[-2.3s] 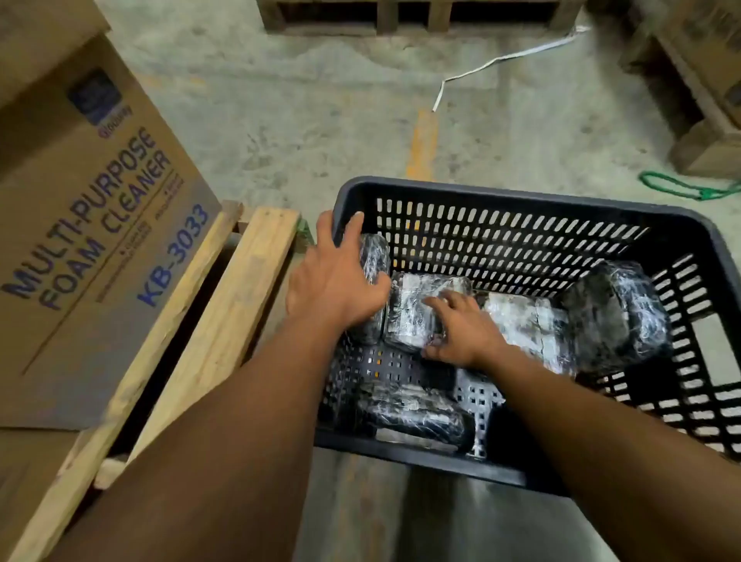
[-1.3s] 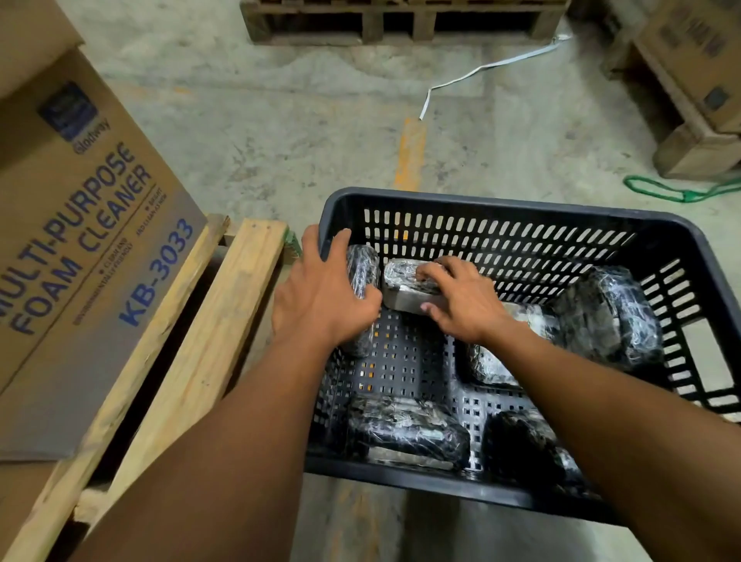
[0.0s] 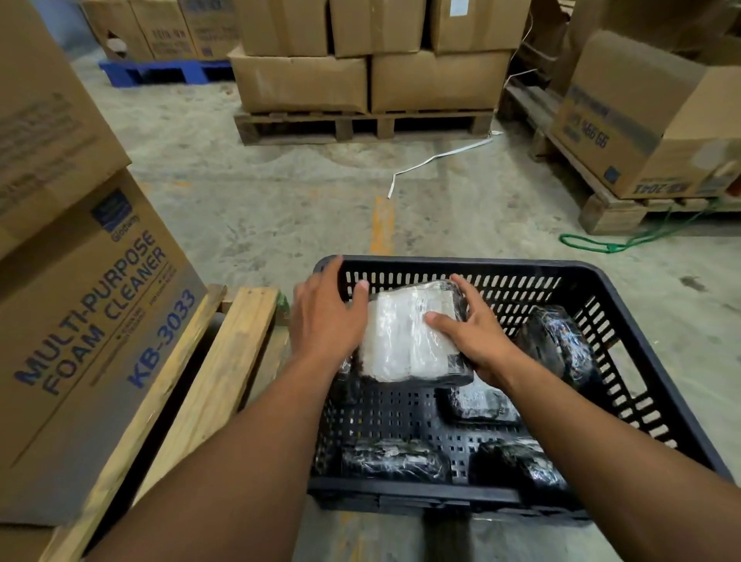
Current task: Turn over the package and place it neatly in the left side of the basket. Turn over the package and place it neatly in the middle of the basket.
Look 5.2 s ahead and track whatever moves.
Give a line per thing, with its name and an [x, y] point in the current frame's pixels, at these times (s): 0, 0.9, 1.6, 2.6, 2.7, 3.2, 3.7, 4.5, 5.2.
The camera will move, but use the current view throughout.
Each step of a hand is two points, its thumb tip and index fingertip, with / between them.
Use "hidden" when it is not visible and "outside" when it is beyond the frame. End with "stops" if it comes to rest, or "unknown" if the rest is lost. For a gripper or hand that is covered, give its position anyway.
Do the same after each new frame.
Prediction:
black plastic-wrapped package with white label: [411, 334] [402, 391] [402, 391] [402, 391] [402, 391] [402, 391] hidden hidden hidden
black plastic-wrapped package with white label: [345, 373] [340, 338] [395, 315] [424, 335] [424, 336] [409, 362] [372, 353] [372, 351] [376, 359]
left hand: [361, 280]/[335, 253] [309, 310]/[296, 285] [348, 316]/[331, 279] [402, 313]/[359, 266] [394, 301]/[352, 263] [351, 343]/[305, 288] [349, 343]/[304, 288] [349, 346]/[305, 290] [355, 358]/[318, 295]
right hand: [425, 319]/[448, 276] [331, 323]/[353, 306] [424, 316]/[425, 279] [439, 318]/[453, 289] [436, 318]/[454, 294] [419, 355]/[445, 334] [388, 358]/[415, 333] [384, 365]/[392, 369] [426, 470]/[410, 455]

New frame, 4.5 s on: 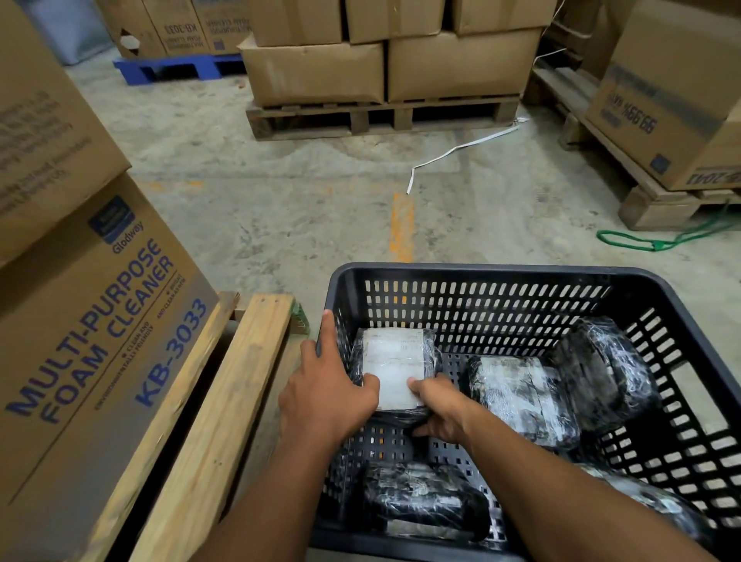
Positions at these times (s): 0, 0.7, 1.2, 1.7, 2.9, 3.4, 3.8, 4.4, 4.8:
black plastic-wrapped package with white label: [395, 371] [406, 396] [406, 396] hidden hidden hidden hidden hidden hidden
black plastic-wrapped package with white label: [424, 501] [424, 501] [424, 456] [441, 372] [436, 369] [402, 357] stops
left hand: [370, 368]/[321, 305] [377, 383]/[336, 311] [385, 392]/[370, 320] [412, 357]/[385, 327] [364, 321]/[327, 289] [349, 384]/[305, 318] [359, 391]/[344, 319] [446, 398]/[412, 334] [448, 399]/[413, 334]
right hand: [407, 382]/[415, 385] [460, 512]/[442, 496] [438, 436]/[418, 392] [500, 357]/[491, 344] [459, 359]/[472, 302] [414, 346]/[440, 315] [429, 335]/[444, 319] [464, 413]/[467, 370] [476, 416]/[469, 379]

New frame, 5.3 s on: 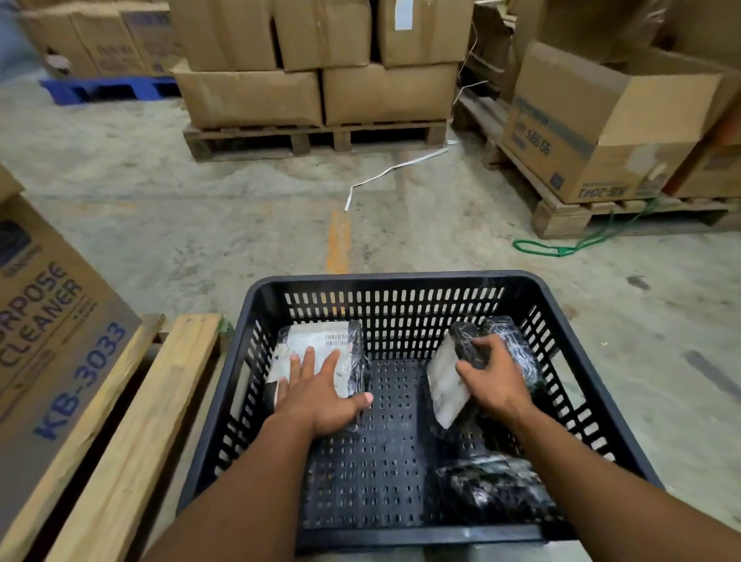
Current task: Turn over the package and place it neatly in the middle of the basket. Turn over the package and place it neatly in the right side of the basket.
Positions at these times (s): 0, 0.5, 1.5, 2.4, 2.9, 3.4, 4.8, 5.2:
black plastic-wrapped package with white label: [456, 375] [390, 326] [360, 357] [413, 384] [400, 380] [410, 422] stops
black plastic-wrapped package with white label: [514, 351] [514, 351] [514, 351] [514, 351] [514, 351] [514, 351] [410, 339] [373, 348]
left hand: [370, 394]/[334, 344] [376, 343]/[342, 305] [342, 344]/[327, 295] [335, 366]/[300, 329] [347, 386]/[320, 343] [351, 383]/[324, 342] [395, 433]/[377, 321] [344, 346]/[337, 327]
right hand: [456, 364]/[467, 343] [434, 323]/[433, 299] [397, 310]/[417, 282] [426, 356]/[454, 330] [421, 368]/[439, 353] [435, 366]/[440, 351] [453, 300]/[453, 298] [416, 297]/[412, 297]

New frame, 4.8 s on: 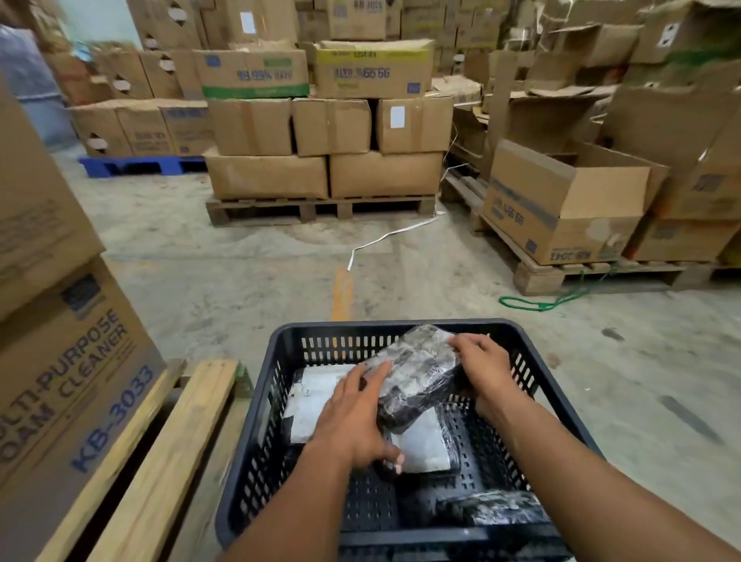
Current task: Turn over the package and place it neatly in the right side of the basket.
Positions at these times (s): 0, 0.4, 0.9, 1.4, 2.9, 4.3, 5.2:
black plastic-wrapped package with white label: [412, 373] [382, 378] [375, 380] [375, 377] [402, 411] [419, 436] [419, 436]
black plastic-wrapped package with white label: [491, 509] [491, 509] [491, 509] [491, 509] [491, 509] [485, 479] [416, 381]
left hand: [402, 454]/[384, 357] [360, 374]/[353, 360] [359, 364]/[333, 343] [342, 351]/[326, 332] [371, 468]/[334, 392] [383, 450]/[365, 387] [393, 374]/[358, 362]
right hand: [447, 340]/[447, 339] [416, 336]/[413, 337] [400, 342]/[407, 326] [398, 362]/[403, 337] [412, 415]/[438, 387] [476, 449]/[474, 447] [446, 370]/[451, 343]

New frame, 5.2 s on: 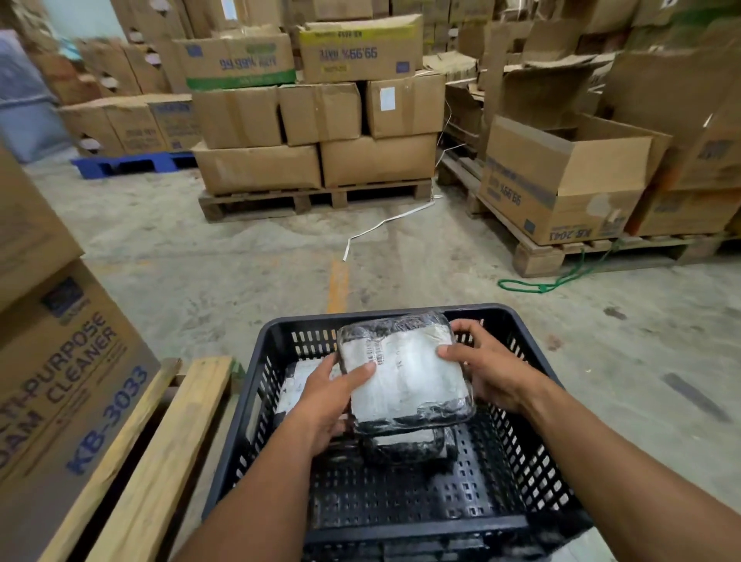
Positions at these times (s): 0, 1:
black plastic-wrapped package with white label: [405, 373] [420, 377]
left hand: [380, 367]/[347, 356] [352, 381]/[325, 360]

